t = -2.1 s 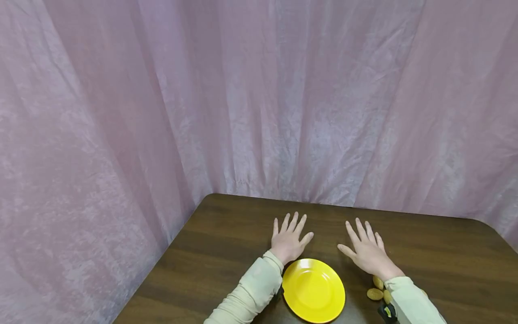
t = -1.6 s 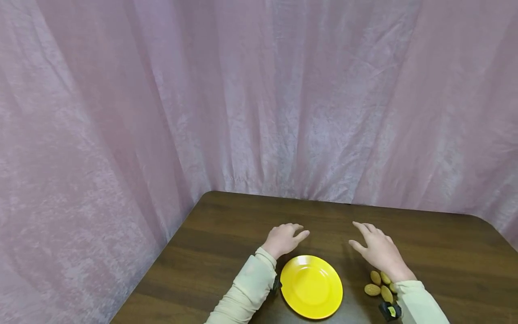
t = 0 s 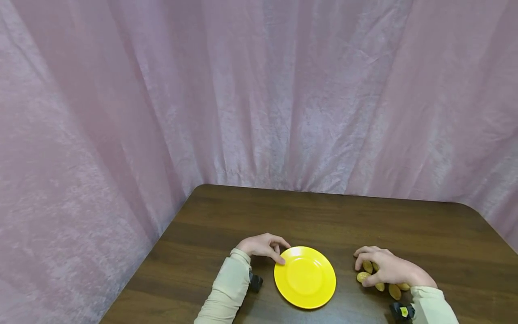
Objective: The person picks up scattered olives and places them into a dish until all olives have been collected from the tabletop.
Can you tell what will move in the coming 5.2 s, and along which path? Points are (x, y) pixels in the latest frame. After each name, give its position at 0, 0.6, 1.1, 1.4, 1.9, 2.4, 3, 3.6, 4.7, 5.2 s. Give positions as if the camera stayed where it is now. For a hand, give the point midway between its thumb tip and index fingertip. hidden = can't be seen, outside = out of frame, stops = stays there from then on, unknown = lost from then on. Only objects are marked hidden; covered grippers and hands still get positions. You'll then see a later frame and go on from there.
yellow-green olive: (363, 277) (360, 271) (351, 255) (346, 255) (337, 252) (324, 255) (310, 264) (301, 277) (305, 291) (305, 291)
right hand: (356, 278) (353, 271) (344, 255) (340, 255) (332, 252) (319, 256) (305, 263) (295, 278) (298, 286) (321, 268)

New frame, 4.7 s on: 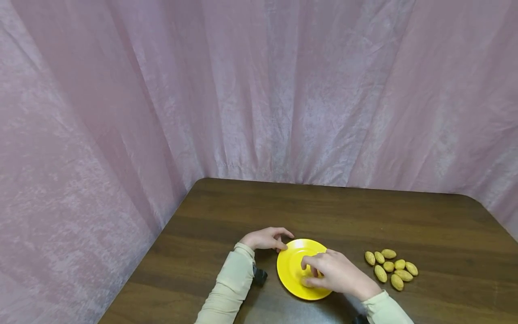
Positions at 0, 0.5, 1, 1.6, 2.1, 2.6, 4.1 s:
yellow-green olive: (370, 258) (370, 258) (370, 258) (370, 258) (369, 257) (355, 250) (319, 250)
right hand: (301, 276) (324, 259) (352, 253) (362, 259) (361, 259) (348, 252) (313, 250)

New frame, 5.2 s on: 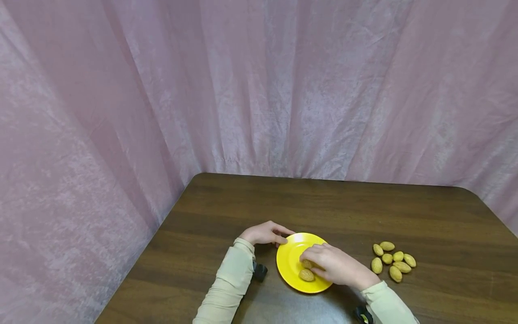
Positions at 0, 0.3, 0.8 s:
right hand: (302, 266) (301, 267) (322, 251)

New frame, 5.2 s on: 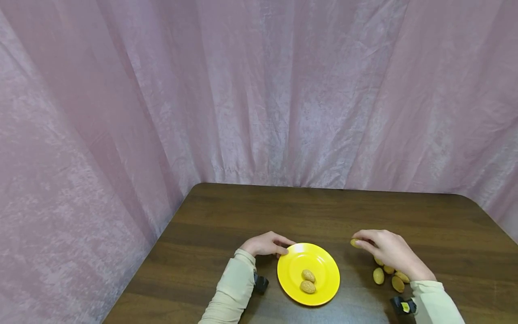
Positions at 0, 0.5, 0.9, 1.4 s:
yellow-green olive: (356, 243) (341, 246) (330, 252) (323, 270)
right hand: (349, 241) (336, 247) (325, 253) (317, 271)

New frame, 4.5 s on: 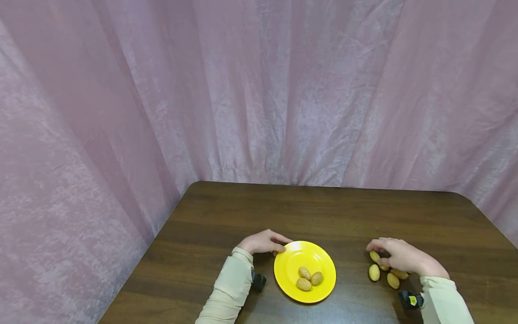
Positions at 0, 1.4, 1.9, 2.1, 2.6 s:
yellow-green olive: (375, 257) (358, 242) (330, 249) (324, 254) (313, 264)
right hand: (368, 256) (351, 243) (324, 252) (318, 256) (306, 264)

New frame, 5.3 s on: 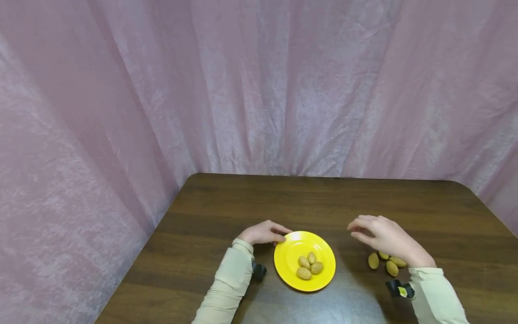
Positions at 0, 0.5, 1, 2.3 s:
yellow-green olive: (373, 261) (373, 261) (373, 261) (350, 255)
right hand: (347, 233) (363, 244) (370, 255) (343, 257)

